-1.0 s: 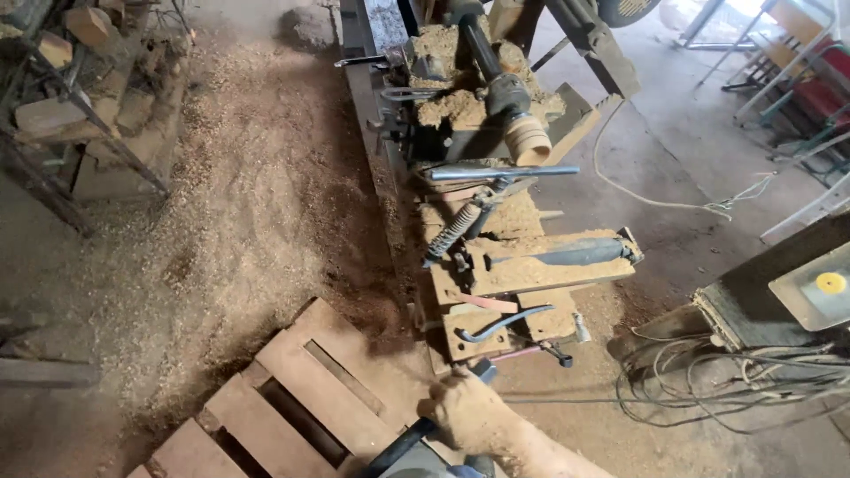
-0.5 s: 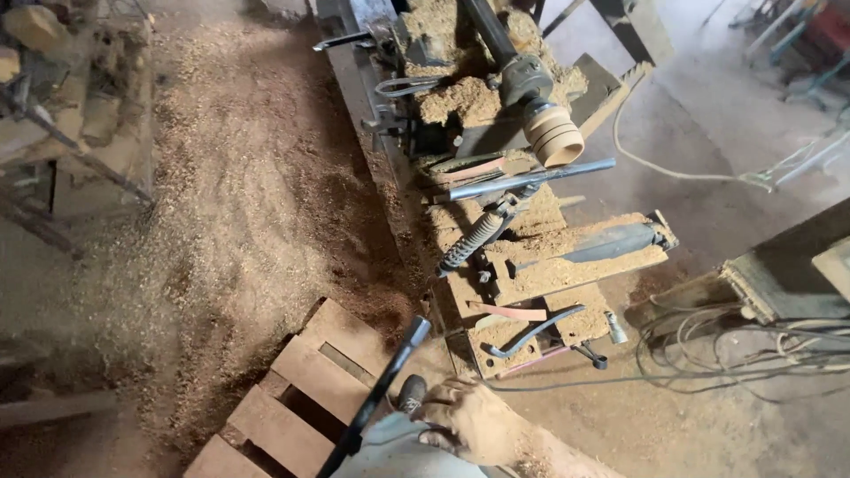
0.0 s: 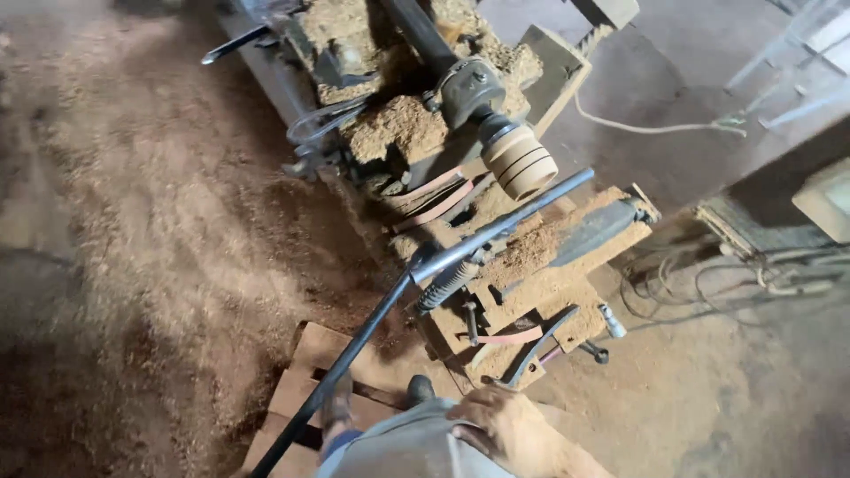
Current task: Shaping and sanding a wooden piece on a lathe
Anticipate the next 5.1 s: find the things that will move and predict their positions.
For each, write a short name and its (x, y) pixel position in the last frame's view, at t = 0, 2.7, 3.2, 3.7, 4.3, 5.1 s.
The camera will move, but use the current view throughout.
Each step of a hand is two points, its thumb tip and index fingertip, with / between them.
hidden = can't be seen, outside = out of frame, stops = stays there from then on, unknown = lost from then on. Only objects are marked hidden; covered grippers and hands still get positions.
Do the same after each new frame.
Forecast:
long dark metal turning tool: (340, 368) (435, 238) stops
pink sandpaper strip: (507, 337) (507, 337) (507, 337) (507, 337) (489, 337) (495, 364)
right hand: (449, 434)/(446, 419) (543, 173)/(553, 157) (549, 174)/(556, 162) (592, 251)/(600, 239) (538, 319)/(547, 319) (535, 360)/(549, 328)

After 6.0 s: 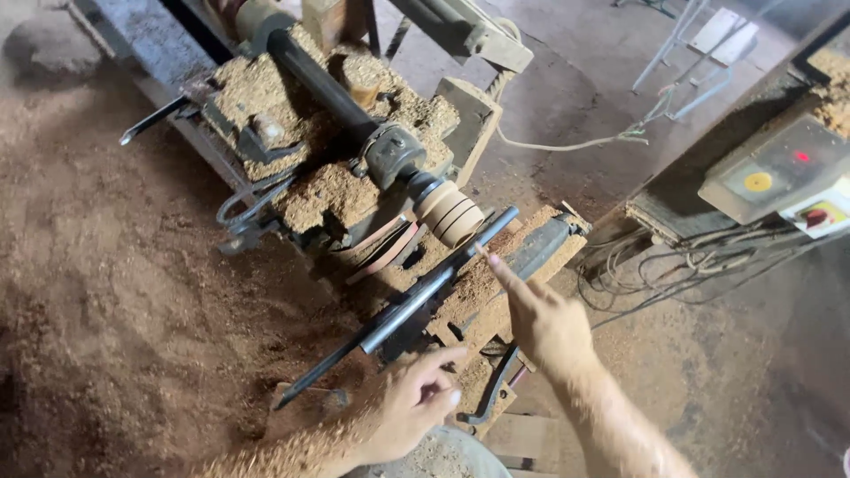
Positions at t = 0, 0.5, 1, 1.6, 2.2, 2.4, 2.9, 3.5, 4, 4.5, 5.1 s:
pink sandpaper strip: (483, 252) (488, 233) (485, 229) (489, 226) (491, 224) (489, 223) (488, 223) (492, 221) (490, 218) (495, 220) (520, 281)
left hand: (457, 389)/(466, 347) (457, 405)/(474, 379) (477, 427)/(500, 406) (469, 436)/(499, 420) (453, 433)/(496, 423) (447, 431)/(491, 424) (444, 429)/(487, 430) (432, 441)/(464, 446) (432, 439)/(461, 448) (437, 446)/(469, 453) (460, 435)/(475, 439)
right hand: (511, 294)/(494, 258) (512, 268)/(493, 230) (509, 264)/(491, 225) (520, 263)/(496, 223) (512, 252)/(494, 220) (509, 253)/(495, 219) (499, 251)/(498, 240) (505, 236)/(506, 239) (503, 230)/(503, 234) (508, 227)/(510, 234) (541, 302)/(548, 309)

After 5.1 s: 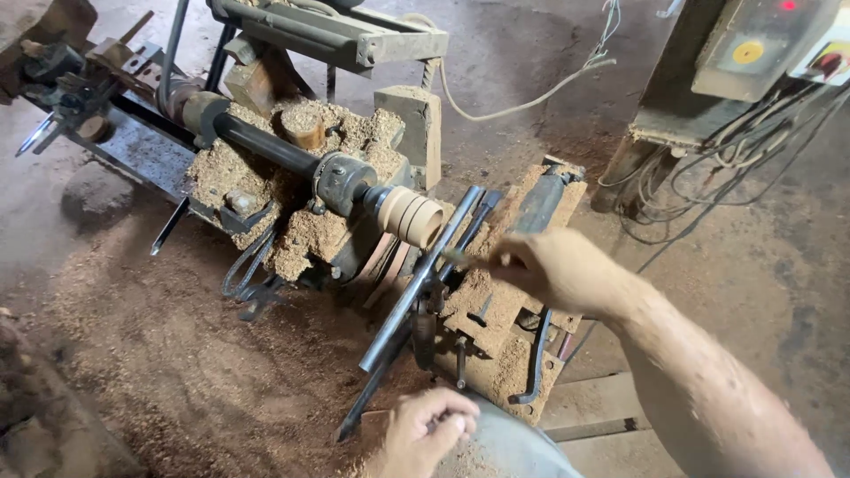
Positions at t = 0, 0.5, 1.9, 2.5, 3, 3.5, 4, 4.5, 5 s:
pink sandpaper strip: (467, 260) (473, 392) (448, 404) (451, 403) (452, 402) (453, 402) (477, 406) (515, 402) (539, 333)
left hand: (461, 421)/(478, 422) (458, 387)/(467, 396) (426, 398)/(426, 403) (430, 397)/(439, 403) (432, 396)/(441, 402) (435, 397)/(445, 405) (468, 399)/(471, 410) (517, 402)/(503, 412) (463, 423)/(467, 407)
right hand: (487, 273)/(503, 277) (483, 326)/(482, 316) (434, 226)/(430, 208) (434, 225)/(434, 215) (435, 221)/(432, 213) (427, 223)/(429, 206) (517, 285)/(507, 275) (560, 412)/(554, 422) (535, 353)/(533, 364)

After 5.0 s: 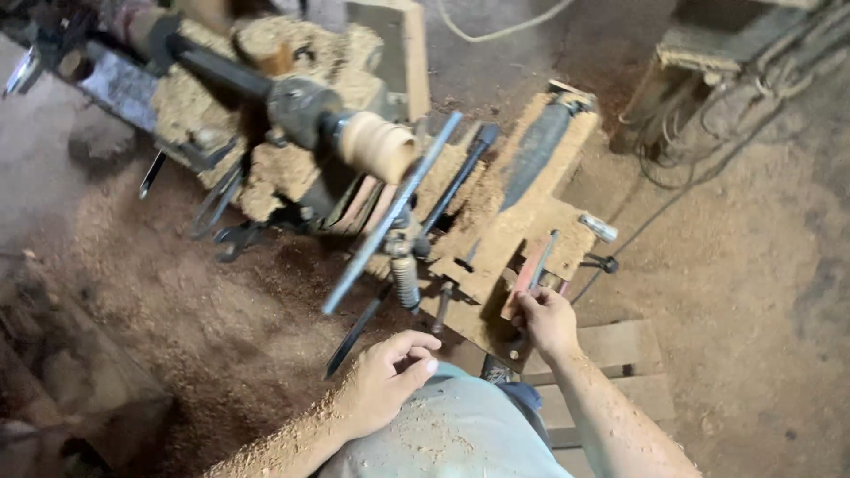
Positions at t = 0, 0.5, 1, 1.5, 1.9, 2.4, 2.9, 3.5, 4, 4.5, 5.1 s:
pink sandpaper strip: (526, 276) (432, 270) (351, 355) (471, 326) (490, 308) (479, 307) stops
pink sandpaper strip with grey back: (356, 204) (356, 204) (356, 204) (356, 204) (356, 204) (356, 204) (356, 204) (356, 204) (320, 238) (254, 284) (210, 320)
left hand: (429, 365)/(436, 349) (260, 374)/(257, 345) (304, 350)/(297, 360) (366, 346)/(370, 349) (322, 273)/(320, 260) (356, 237)/(349, 231) (329, 242)/(334, 230) (319, 228)/(309, 224) (300, 234)/(310, 238) (188, 321)/(200, 315) (142, 324)/(191, 297)
right hand: (519, 296)/(517, 308) (401, 323)/(398, 321) (324, 376)/(327, 359) (490, 296)/(498, 312) (495, 286)/(517, 273) (470, 347)/(479, 345) (464, 338)/(471, 332) (466, 347)/(472, 338) (470, 351)/(476, 336) (265, 303)/(251, 262) (219, 296)/(186, 282)

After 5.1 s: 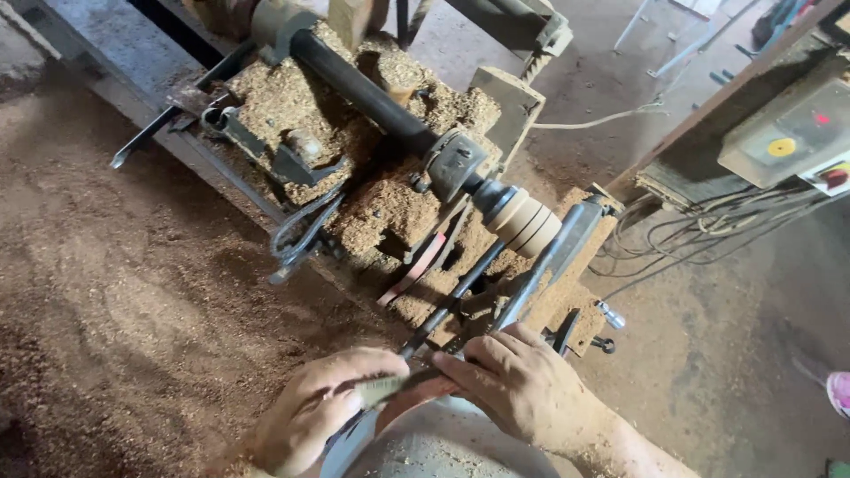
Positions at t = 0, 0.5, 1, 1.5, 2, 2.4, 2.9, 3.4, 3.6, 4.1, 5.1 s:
pink sandpaper strip with grey back: (409, 389) (477, 392) (527, 387) (556, 261) (550, 233) (555, 225) (533, 214) (529, 222) (538, 222) (544, 231) (575, 235)
left hand: (360, 391)/(399, 362) (459, 406)/(470, 379) (494, 398)/(505, 403) (537, 284)/(548, 262) (536, 250)/(562, 225) (532, 254)/(559, 227) (522, 244)/(545, 213) (522, 252)/(541, 218) (523, 253)/(545, 221) (528, 261)/(547, 232) (544, 281)/(575, 257)
right hand: (457, 371)/(436, 353) (501, 409)/(482, 342) (525, 408)/(552, 376) (581, 244)/(586, 228) (560, 211)/(567, 195) (558, 212)/(563, 198) (535, 198)/(543, 191) (533, 202)/(539, 192) (541, 204)/(548, 194) (547, 214)/(553, 199) (566, 222)/(576, 211)

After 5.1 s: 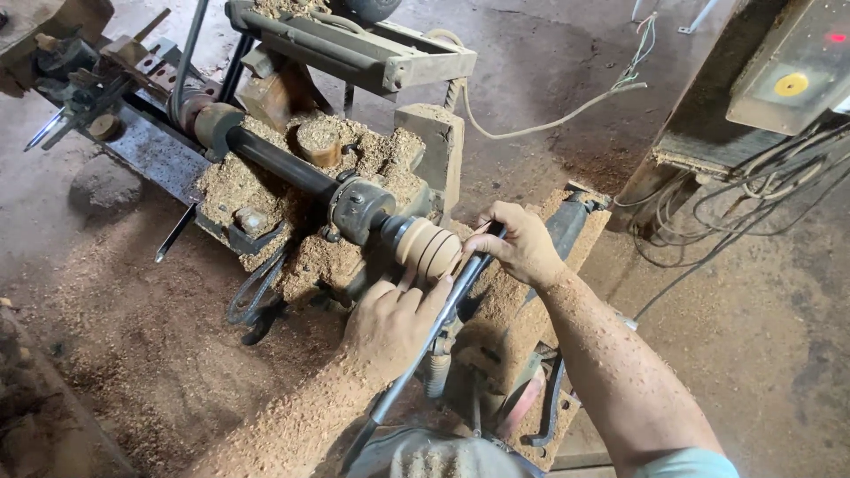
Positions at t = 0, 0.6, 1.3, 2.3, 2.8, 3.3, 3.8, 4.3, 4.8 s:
pink sandpaper strip with grey back: (461, 255) (457, 257) (384, 245) hidden hidden hidden (374, 248) (391, 249) (385, 249)
left hand: (429, 308)/(452, 279) (425, 309)/(445, 274) (377, 284)/(375, 253) (362, 286)/(361, 258) unknown
right hand: (463, 241)/(478, 228) (463, 248)/(478, 230) (408, 226)/(410, 222) (369, 248)/(384, 230) (369, 232)/(386, 228) (378, 238)/(395, 236) (389, 221)/(395, 191) (404, 228)/(409, 211) (395, 226)/(404, 211)

